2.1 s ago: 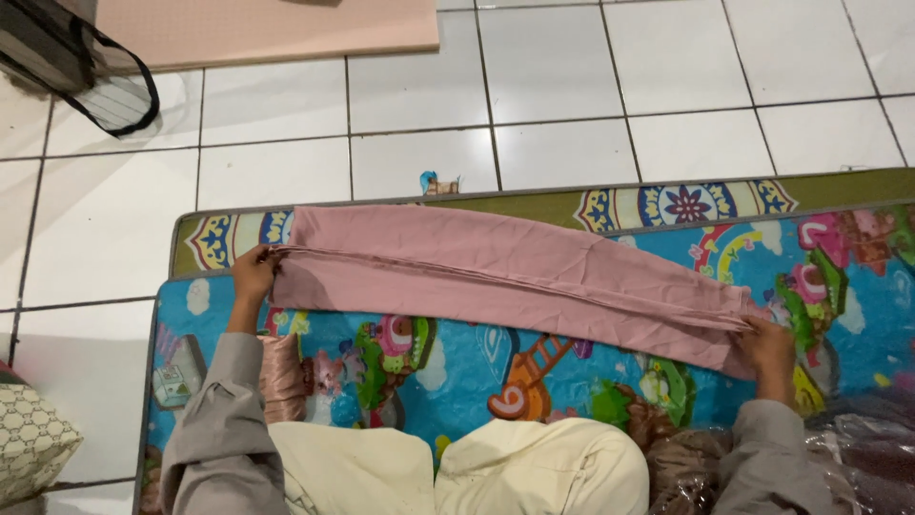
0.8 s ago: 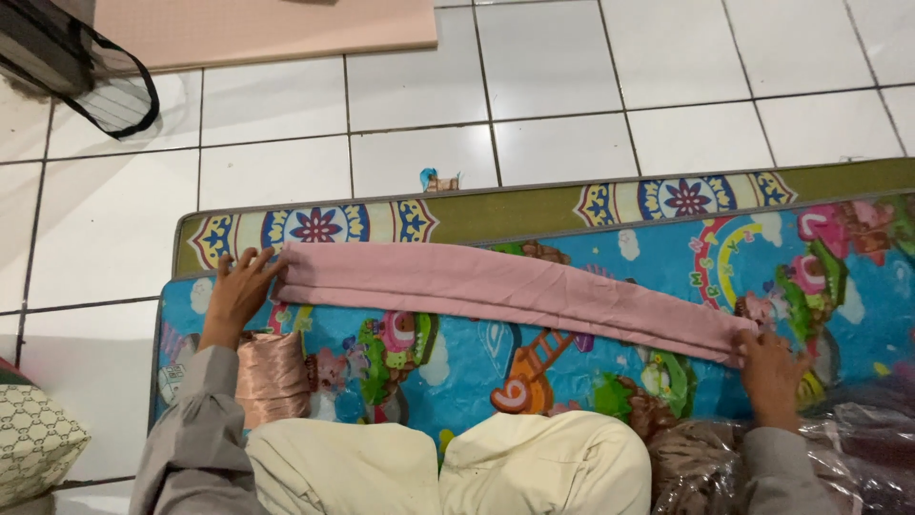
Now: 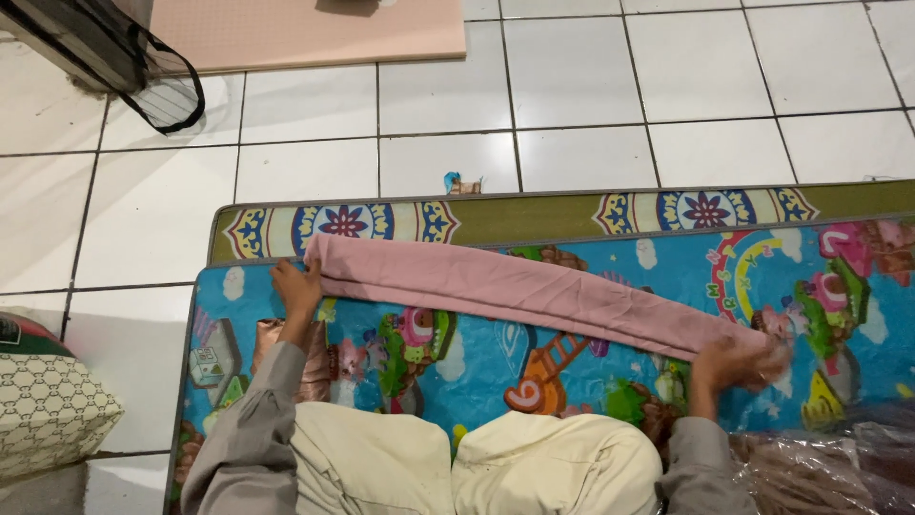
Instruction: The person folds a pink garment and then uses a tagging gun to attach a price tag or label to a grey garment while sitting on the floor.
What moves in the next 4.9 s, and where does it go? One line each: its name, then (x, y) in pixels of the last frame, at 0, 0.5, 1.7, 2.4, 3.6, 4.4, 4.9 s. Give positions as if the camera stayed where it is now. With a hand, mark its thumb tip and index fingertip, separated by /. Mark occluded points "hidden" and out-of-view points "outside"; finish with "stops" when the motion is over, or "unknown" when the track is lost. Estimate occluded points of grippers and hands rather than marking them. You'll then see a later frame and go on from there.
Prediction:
pink garment: (532, 293) (563, 304) (585, 296) (603, 297) (598, 302) (523, 314) (497, 306)
left hand: (325, 258)/(291, 258) (400, 280)/(401, 252) (444, 277)/(449, 283) (436, 285)/(438, 293) (449, 305)/(454, 315) (491, 311)/(463, 302) (415, 312)/(411, 300)
right hand: (734, 328)/(761, 332) (475, 257)/(454, 257) (517, 286)/(511, 281) (468, 287)/(485, 264) (521, 299)/(535, 280) (530, 325)/(536, 318) (564, 306)/(589, 307)

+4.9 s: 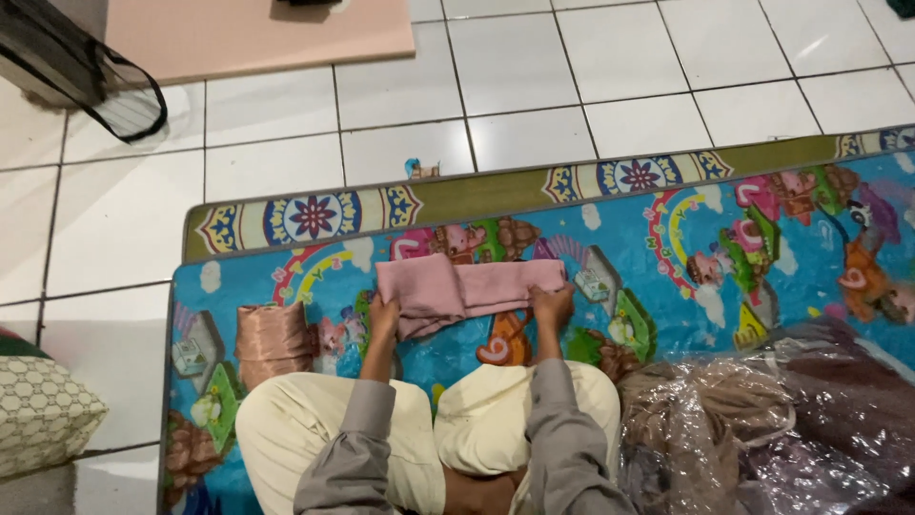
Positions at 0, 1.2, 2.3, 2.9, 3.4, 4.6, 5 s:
pink garment: (469, 290) (425, 297) (476, 295) (484, 306) (483, 307) (518, 304) (522, 306)
left hand: (391, 302)/(387, 292) (426, 312)/(419, 290) (360, 306)/(338, 305) (319, 281)/(290, 277) (343, 263)/(334, 237) (394, 288)/(389, 272) (393, 303)/(380, 308)
right hand: (531, 284)/(555, 284) (471, 289)/(486, 276) (585, 289)/(593, 284) (631, 314)/(649, 304) (655, 321)/(671, 318) (443, 276)/(427, 281) (429, 304)/(449, 279)

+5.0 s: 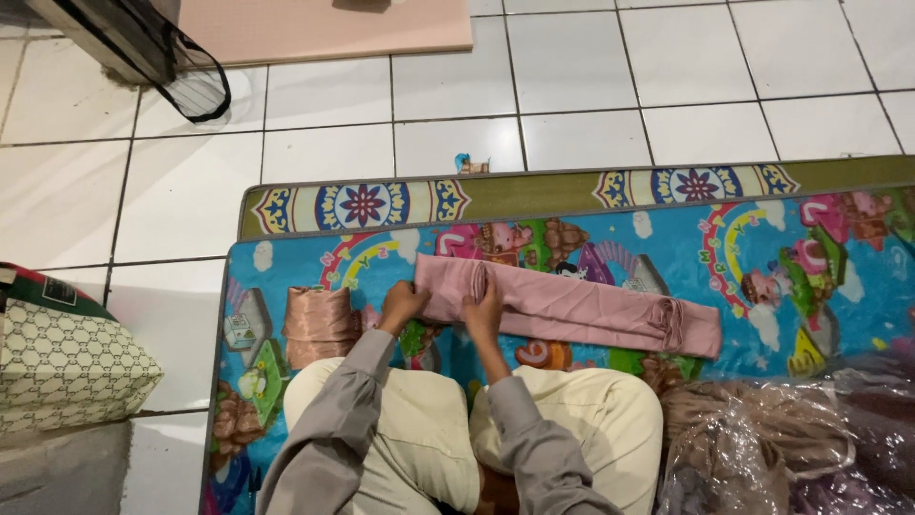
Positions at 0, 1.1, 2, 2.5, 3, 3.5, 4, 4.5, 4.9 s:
pink garment: (560, 306) (594, 310) (520, 297) (510, 298) (545, 294) (537, 292) (551, 296) (522, 290) (325, 314)
left hand: (429, 293)/(415, 296) (502, 303)/(489, 301) (422, 294)/(401, 295) (408, 289)/(398, 293) (473, 299)/(461, 300) (492, 300)/(478, 300) (533, 306)/(508, 291) (508, 293)/(499, 288) (295, 322)/(283, 314)
right hand: (465, 297)/(487, 273) (491, 341)/(527, 303) (426, 334)/(438, 299) (417, 343)/(432, 301) (507, 306)/(515, 311) (483, 329)/(496, 291) (575, 309)/(594, 303) (539, 287)/(551, 287) (347, 304)/(365, 272)

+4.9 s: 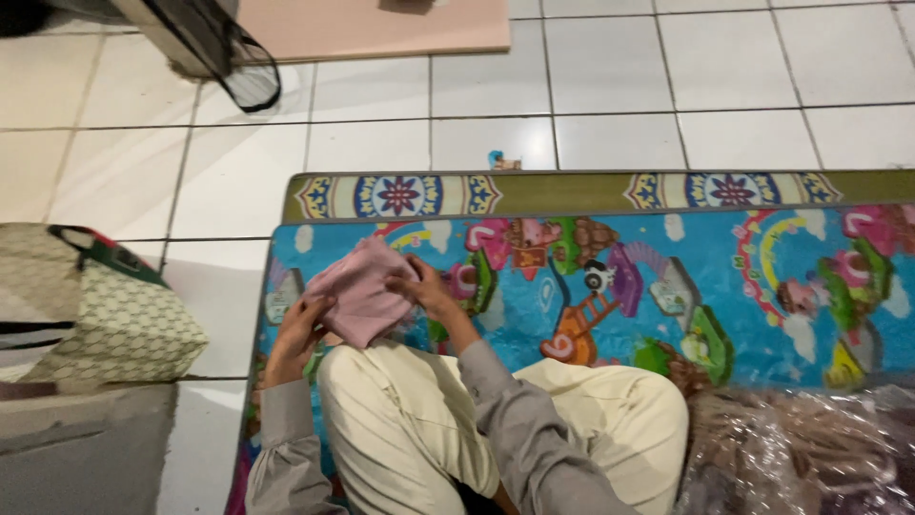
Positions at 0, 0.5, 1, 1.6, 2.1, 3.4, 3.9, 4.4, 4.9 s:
pink garment: (363, 292) (350, 310) (358, 294) (379, 312) (360, 301) stops
grey-lilac garment: hidden hidden hidden hidden hidden (546, 424) (472, 376) (487, 395) (514, 404)
left hand: (337, 297)/(325, 291) (340, 322)/(319, 324) (365, 301)/(369, 279) (392, 324)/(376, 297) (387, 312)/(383, 307) (524, 462)/(545, 389) (353, 348)/(365, 335) (378, 372)/(348, 340) (455, 387)/(468, 366)
right hand: (386, 282)/(402, 254) (360, 284)/(374, 264) (499, 338)/(492, 320) outside (773, 447)/(808, 447) unknown

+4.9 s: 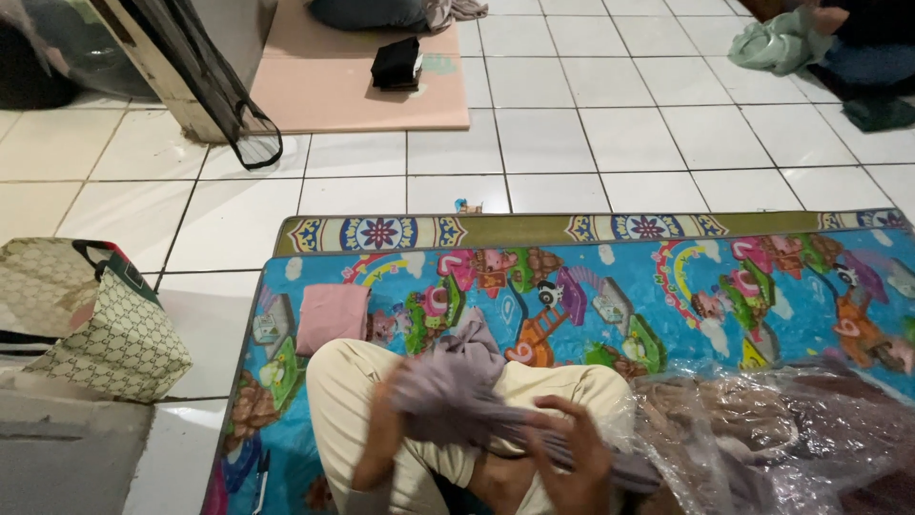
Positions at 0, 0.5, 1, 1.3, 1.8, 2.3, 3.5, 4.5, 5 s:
grey-lilac garment: (455, 393) (388, 397) (393, 408) (384, 403) (409, 428) (430, 411) (428, 474) (486, 431) (485, 391)
left hand: (406, 391)/(418, 374) (249, 407)/(207, 388) (426, 433)/(421, 396) (451, 484)/(451, 468) (343, 426)/(400, 430) (449, 494)/(446, 484) (450, 418)/(437, 370) (409, 381)/(416, 368) (322, 346)/(330, 298)

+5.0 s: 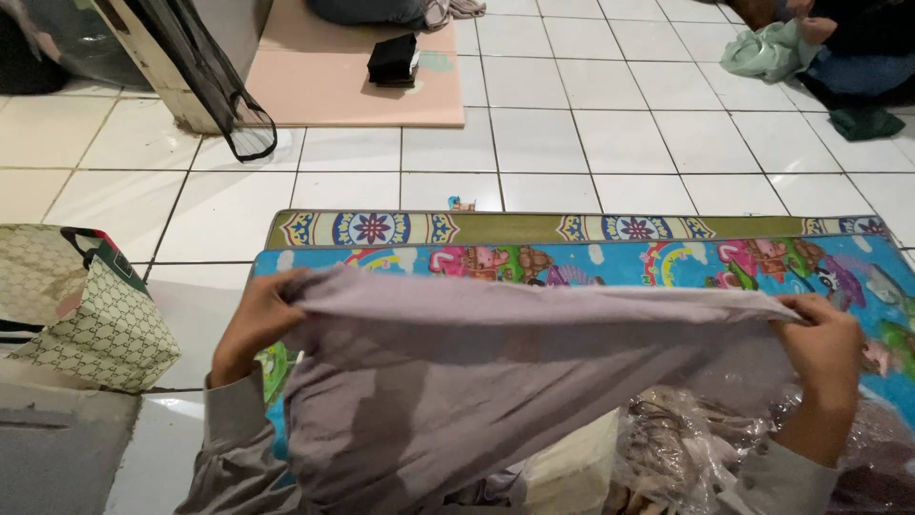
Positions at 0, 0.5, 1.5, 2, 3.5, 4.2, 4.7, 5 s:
grey-lilac garment: (479, 372) (424, 433) (388, 429) (364, 413) (374, 424) stops
small black thread snips: hidden hidden (224, 439) (464, 385) (556, 391) (589, 395) (601, 402) (599, 406)
left hand: (322, 325)/(331, 279) (216, 397)/(210, 414) (233, 451)/(218, 445) (461, 405)/(453, 385) (468, 351)/(472, 356) (511, 406)/(508, 394) (513, 403)/(514, 402) (512, 406)/(514, 389)
right hand: (769, 320)/(773, 302) (644, 385)/(645, 397) (513, 398)/(504, 387) (464, 420)/(467, 419) (512, 419)/(545, 398) (527, 408)/(568, 403) (535, 405)/(579, 403) (536, 403)/(580, 407)

